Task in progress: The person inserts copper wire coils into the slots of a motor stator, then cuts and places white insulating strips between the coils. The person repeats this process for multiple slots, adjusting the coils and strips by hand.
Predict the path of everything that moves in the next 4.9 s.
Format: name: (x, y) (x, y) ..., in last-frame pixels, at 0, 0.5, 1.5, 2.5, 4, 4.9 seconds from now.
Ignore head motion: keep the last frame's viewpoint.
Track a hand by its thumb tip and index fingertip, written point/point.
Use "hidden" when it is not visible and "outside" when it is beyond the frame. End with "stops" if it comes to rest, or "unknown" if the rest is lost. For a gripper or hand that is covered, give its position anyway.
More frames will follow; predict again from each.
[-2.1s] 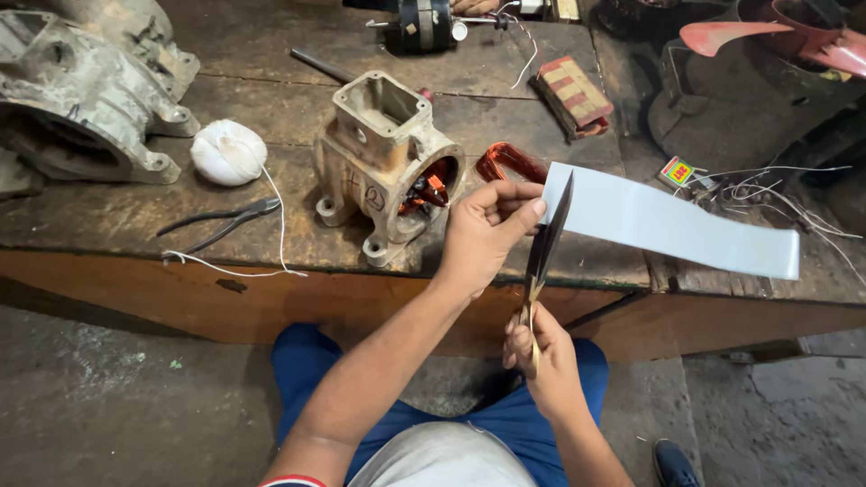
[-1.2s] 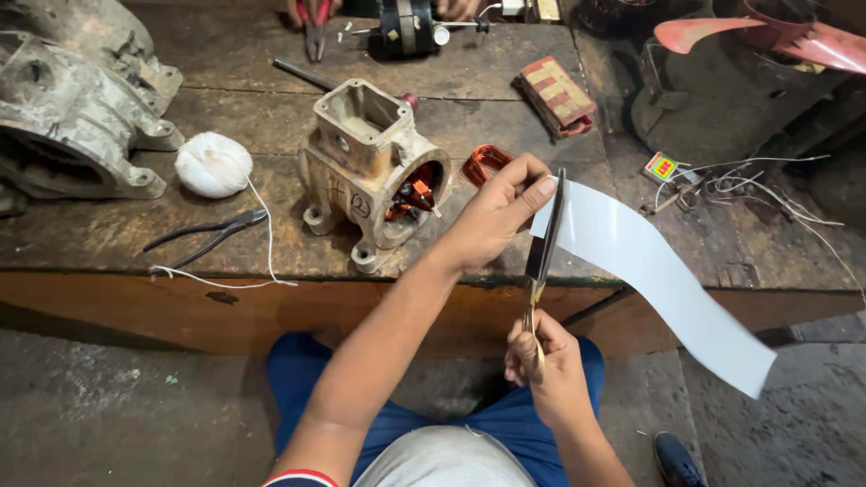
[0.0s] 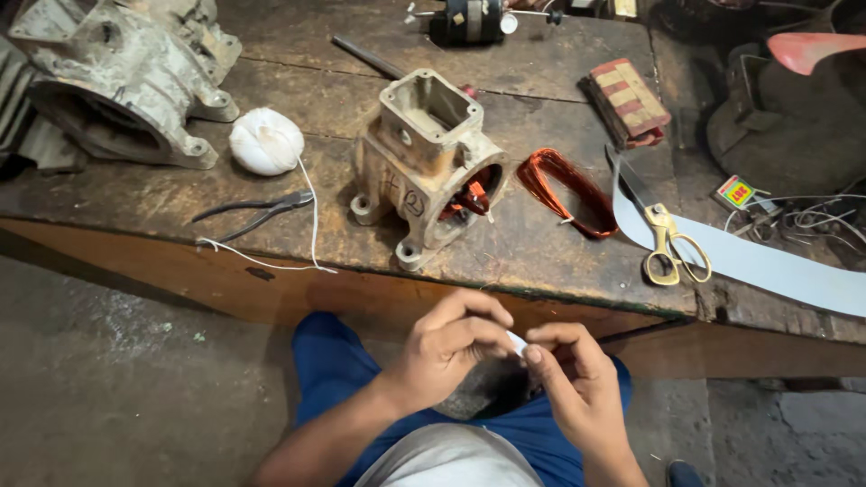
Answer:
small white insulating piece: (517, 344) (499, 337) (491, 269) (471, 198) hidden hidden
left hand: (512, 348)/(513, 336) (482, 332)/(490, 324) (325, 163)/(326, 155) (391, 113)/(417, 127) (390, 117)/(414, 124) (363, 132)/(377, 109)
right hand: (528, 351)/(530, 337) (505, 350)/(513, 333) (512, 294)/(510, 280) (480, 222)/(476, 206) (478, 234)/(466, 206) (558, 207)/(575, 196)

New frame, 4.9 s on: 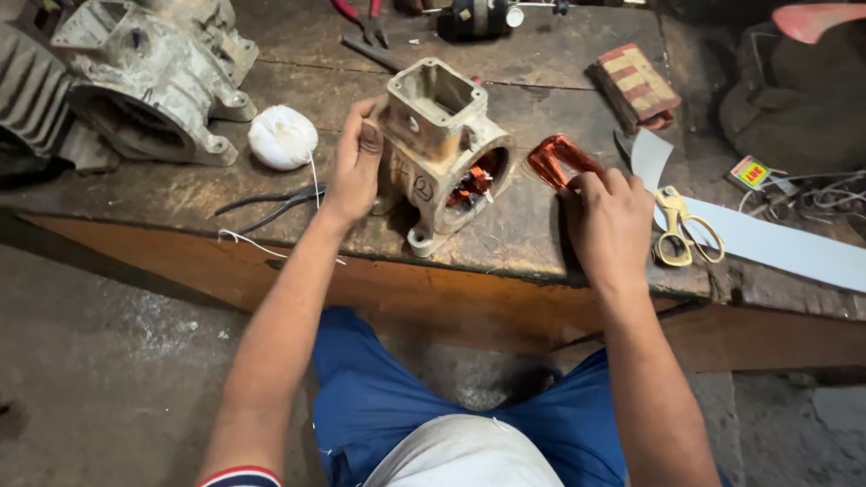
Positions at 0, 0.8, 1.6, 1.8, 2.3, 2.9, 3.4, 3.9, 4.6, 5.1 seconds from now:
motor stator housing: (436, 156) (469, 166) (468, 156) (468, 156) (458, 155) (462, 156) (460, 157) (458, 167) stops
copper wire coil: (472, 185) (470, 204) (473, 206) (473, 206) (469, 213) (480, 204) (467, 209) (481, 215) stops
left hand: (372, 123)/(385, 101) (494, 77)/(472, 85) (439, 12)/(451, 5) (402, 117)/(419, 92) (441, 110)/(459, 104) (435, 101)/(454, 105) (457, 103)/(477, 107) (448, 126)/(468, 127) (440, 135)/(456, 131) (443, 130)/(461, 127)
right hand: (567, 193)/(584, 181) (589, 194)/(602, 188) (585, 198)/(589, 181) (550, 215)/(555, 202) (501, 220)/(485, 200) (525, 200)/(519, 177) (488, 194)/(496, 191) (507, 210)/(518, 191) (494, 211)/(506, 188) (491, 211)/(512, 188)

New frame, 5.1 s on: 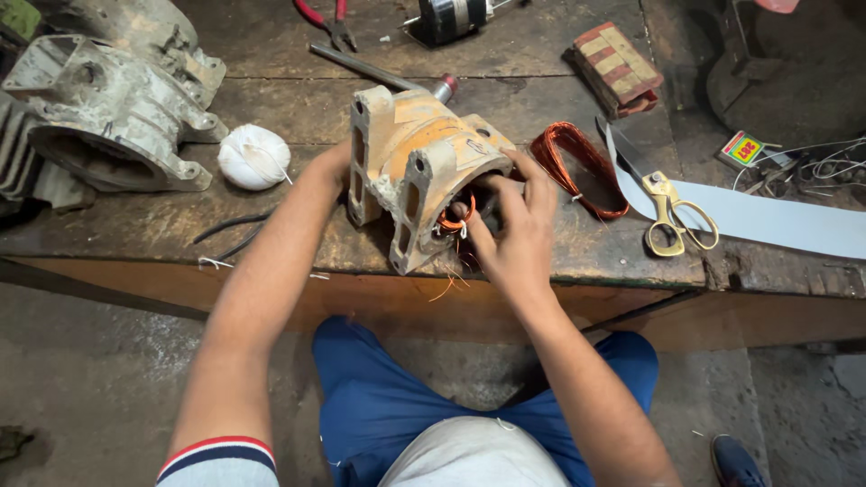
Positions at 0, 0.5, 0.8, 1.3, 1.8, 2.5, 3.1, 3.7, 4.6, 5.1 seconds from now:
left hand: (413, 130)/(433, 124) (413, 127)/(434, 123) (413, 125)/(434, 122) (412, 132)/(433, 124) (413, 133)/(436, 128) (406, 128)/(427, 133) (406, 125)/(431, 131) (406, 115)/(436, 116) (415, 137)/(437, 128) (402, 102)/(432, 101)
right hand: (464, 213)/(483, 187) (460, 210)/(479, 189) (459, 209)/(476, 194) (465, 214)/(478, 192) (481, 223)/(464, 195) (479, 225)/(470, 194) (478, 225)/(473, 191) (477, 219)/(466, 190) (483, 218)/(477, 198) (490, 226)/(465, 192)

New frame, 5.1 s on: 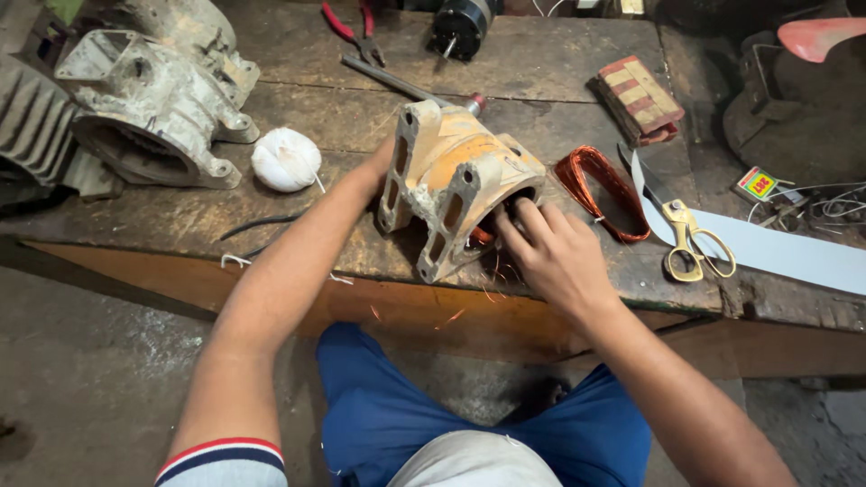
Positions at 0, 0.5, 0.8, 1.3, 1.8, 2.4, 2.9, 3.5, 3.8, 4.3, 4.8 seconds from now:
left hand: (443, 119)/(470, 120) (439, 119)/(468, 122) (444, 128)/(466, 133) (446, 142)/(466, 142) (447, 140)/(468, 138) (447, 148)/(464, 145) (450, 152)/(469, 144) unknown
right hand: (525, 244)/(504, 210) (524, 248)/(503, 211) (524, 244)/(506, 209) (521, 248)/(509, 213) (511, 241)/(510, 219) (509, 240)/(520, 208) (506, 246)/(505, 215) (516, 236)/(513, 207) (513, 245)/(512, 209) (520, 233)/(517, 216) (527, 254)/(510, 214)

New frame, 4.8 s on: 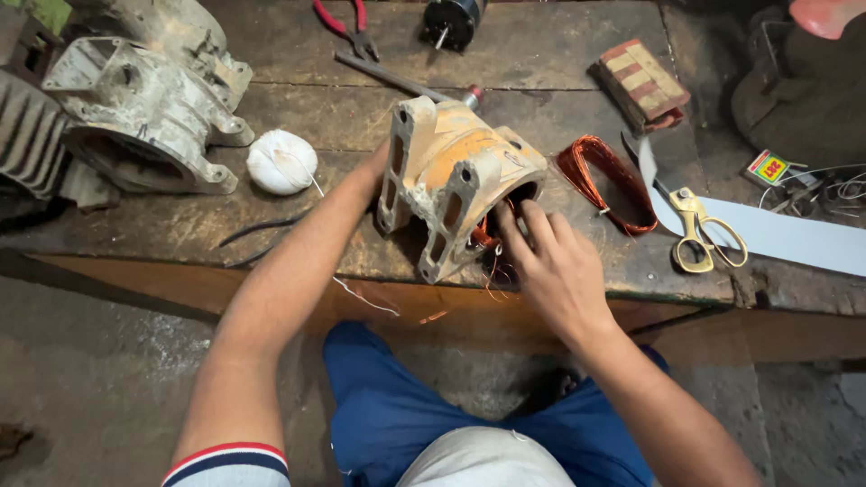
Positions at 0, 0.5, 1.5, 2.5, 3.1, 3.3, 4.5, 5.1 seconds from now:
gold-handled scissors: (685, 204) (685, 204) (685, 204) (685, 204) (685, 204) (685, 204) (685, 204) (706, 221)
left hand: (436, 112)/(464, 113) (435, 135)/(454, 138) (430, 128)/(449, 136) (443, 126)/(467, 125) (439, 126)/(460, 130) (440, 118)/(464, 123) (442, 118)/(462, 116) (744, 191)/(714, 145)
right hand: (526, 244)/(506, 202) (530, 241)/(505, 203) (525, 237)/(501, 199) (518, 237)/(505, 213) (525, 236)/(511, 207) (528, 235)/(512, 207) (506, 235)/(501, 212) (672, 263)/(689, 240)

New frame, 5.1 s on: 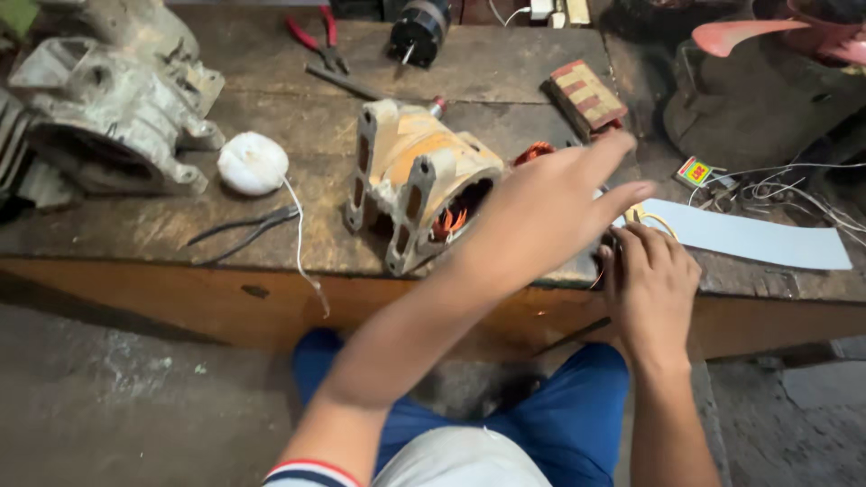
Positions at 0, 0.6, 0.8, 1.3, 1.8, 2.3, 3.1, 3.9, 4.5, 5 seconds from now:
gold-handled scissors: (633, 214) (650, 243) (661, 290) (576, 343) (569, 307) (612, 300) (648, 193) stops
long white insulating strip: (731, 235) (732, 257) (721, 264) (714, 240) (708, 235) (714, 248) (702, 283) stops
small white insulating piece: hidden hidden hidden hidden hidden (610, 241) (525, 321) (495, 327) (475, 323) (473, 222)
left hand: (650, 177)/(626, 141) (582, 194)/(579, 167) (583, 217)/(581, 212) (580, 228)/(579, 220) (575, 223)/(574, 218) (617, 211)/(613, 217) (518, 340)/(521, 322) (486, 328)/(493, 310) (451, 313)/(465, 308) (299, 240)/(287, 218)
right hand: (608, 252)/(621, 231) (645, 301)/(658, 288) (648, 337)/(649, 329) (566, 383)/(550, 378) (549, 340)/(550, 356) (587, 344)/(579, 349) (536, 330)/(532, 318) (503, 337)/(511, 319) (491, 332)/(494, 318) (487, 243)/(495, 237)

